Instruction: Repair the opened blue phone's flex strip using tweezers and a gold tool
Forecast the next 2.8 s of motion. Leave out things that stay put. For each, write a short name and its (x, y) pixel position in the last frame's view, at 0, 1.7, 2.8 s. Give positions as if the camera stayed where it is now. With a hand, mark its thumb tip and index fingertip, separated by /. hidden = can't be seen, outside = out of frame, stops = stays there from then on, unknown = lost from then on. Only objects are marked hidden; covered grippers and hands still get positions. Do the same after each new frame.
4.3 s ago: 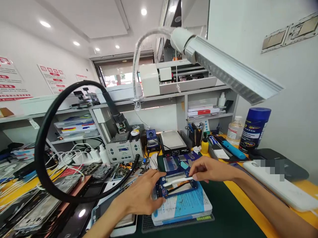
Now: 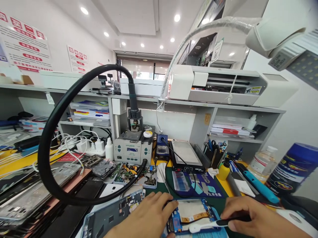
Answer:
white toothbrush with black grip: (220, 223) (227, 224) (215, 229)
left hand: outside/(180, 205) outside/(182, 212) outside/(181, 209)
right hand: (227, 221)/(224, 218) (234, 223)/(230, 217) (227, 233)/(219, 231)

